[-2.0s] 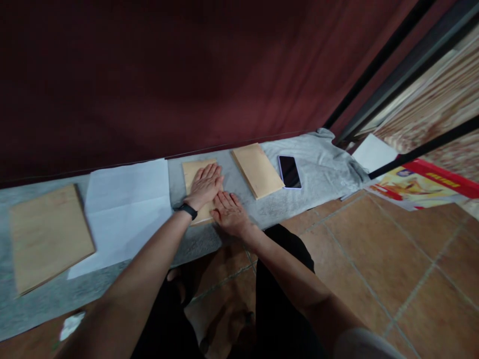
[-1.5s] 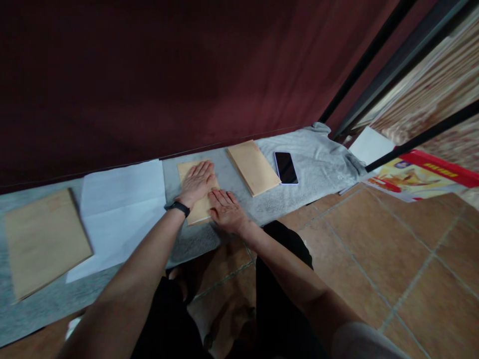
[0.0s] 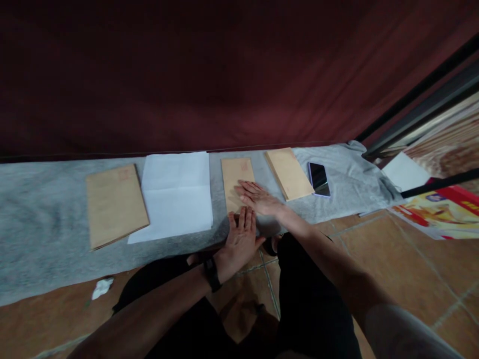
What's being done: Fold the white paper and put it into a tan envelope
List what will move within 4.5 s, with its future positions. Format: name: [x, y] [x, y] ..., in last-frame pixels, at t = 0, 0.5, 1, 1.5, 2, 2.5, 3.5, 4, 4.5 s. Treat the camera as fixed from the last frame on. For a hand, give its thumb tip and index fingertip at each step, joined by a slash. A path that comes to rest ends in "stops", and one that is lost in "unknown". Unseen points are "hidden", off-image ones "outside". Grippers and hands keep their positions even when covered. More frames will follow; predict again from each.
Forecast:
left hand: [263, 238]/[256, 215] [251, 234]/[256, 216] [258, 241]/[255, 218] [256, 241]/[252, 222] [256, 236]/[252, 217] [236, 224]/[243, 218] [239, 225]/[244, 213] [245, 230]/[242, 213] [246, 228]/[248, 212]
right hand: [241, 200]/[235, 190] [231, 178]/[229, 167] [231, 200]/[225, 191] [243, 216]/[233, 210] [253, 222]/[244, 212] [253, 218]/[246, 214] [249, 222]/[240, 211] [254, 226]/[250, 211] [254, 226]/[250, 212]

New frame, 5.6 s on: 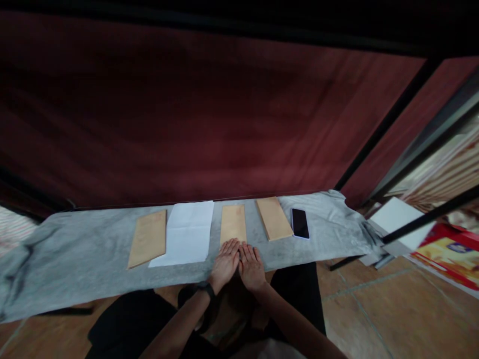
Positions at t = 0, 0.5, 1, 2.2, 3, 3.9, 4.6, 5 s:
left hand: [236, 255]/[240, 244] [251, 225]/[249, 217] [242, 242]/[246, 231] [226, 245]/[225, 234] [234, 250]/[231, 237] [247, 227]/[249, 218] [247, 235]/[251, 226] [247, 261]/[246, 242]

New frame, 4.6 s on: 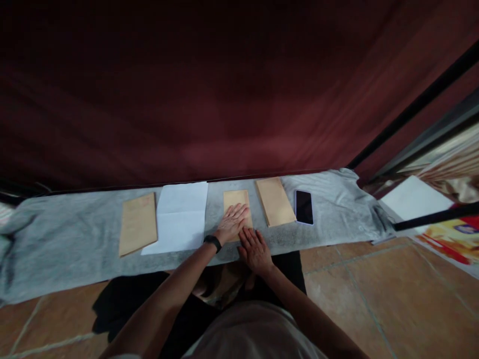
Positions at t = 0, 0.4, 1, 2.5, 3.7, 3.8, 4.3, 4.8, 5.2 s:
left hand: [245, 221]/[249, 210] [244, 249]/[244, 229] [240, 264]/[240, 245] [238, 260]/[241, 240] [247, 209]/[253, 198] [245, 206]/[251, 195] [238, 242]/[243, 227] [236, 257]/[238, 239] [236, 258]/[237, 239]
right hand: [240, 249]/[240, 233] [244, 249]/[241, 233] [236, 242]/[233, 232] [239, 226]/[240, 213] [240, 255]/[236, 239] [240, 255]/[237, 239] [240, 255]/[238, 239] [247, 254]/[244, 237] [238, 257]/[238, 240]

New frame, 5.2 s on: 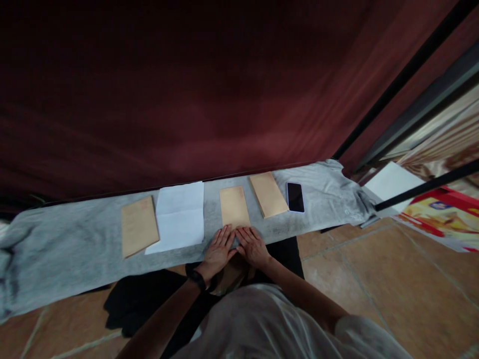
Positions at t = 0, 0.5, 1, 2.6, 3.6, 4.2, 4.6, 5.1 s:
left hand: [235, 249]/[235, 232] [233, 251]/[232, 234] [225, 241]/[232, 231] [240, 227]/[237, 226] [227, 229]/[223, 223] [249, 248]/[245, 229] [244, 250]/[242, 231] [242, 249]/[242, 231]
right hand: [237, 247]/[236, 232] [246, 246]/[243, 231] [248, 238]/[244, 228] [243, 226]/[241, 235] [245, 241]/[243, 228] [248, 241]/[244, 229] stops

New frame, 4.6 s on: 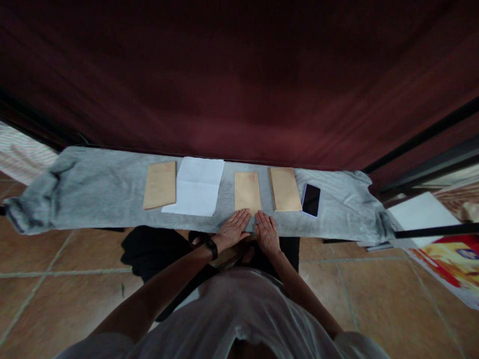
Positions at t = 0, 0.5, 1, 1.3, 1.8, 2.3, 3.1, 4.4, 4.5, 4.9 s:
left hand: [249, 234]/[251, 216] [247, 233]/[251, 216] [247, 232]/[251, 216] [248, 232]/[251, 216] [244, 232]/[251, 216] [242, 234]/[249, 216] [255, 201]/[257, 191] [254, 217]/[258, 206] [254, 222]/[257, 208] [249, 233]/[252, 214]

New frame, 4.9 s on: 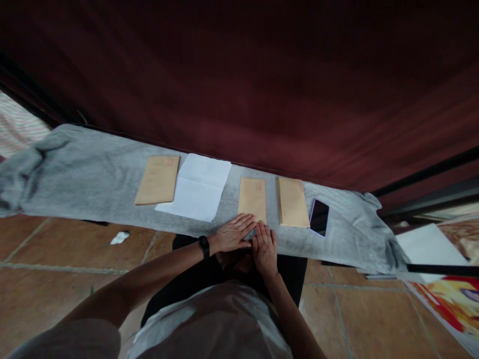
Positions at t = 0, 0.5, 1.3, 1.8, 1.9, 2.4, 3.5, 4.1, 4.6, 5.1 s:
left hand: [252, 247]/[257, 225] [244, 245]/[250, 225] [237, 243]/[242, 225] [238, 238]/[243, 225] [239, 235]/[243, 224] [245, 221]/[240, 208] [246, 221]/[245, 208] [253, 208]/[253, 197] [266, 195]/[268, 186] [267, 208]/[271, 199]
right hand: [255, 239]/[256, 225] [246, 238]/[249, 223] [254, 237]/[258, 224] [248, 238]/[252, 224] [252, 238]/[255, 224] [252, 234]/[255, 221] [258, 226]/[251, 230] [247, 235]/[251, 221] stops

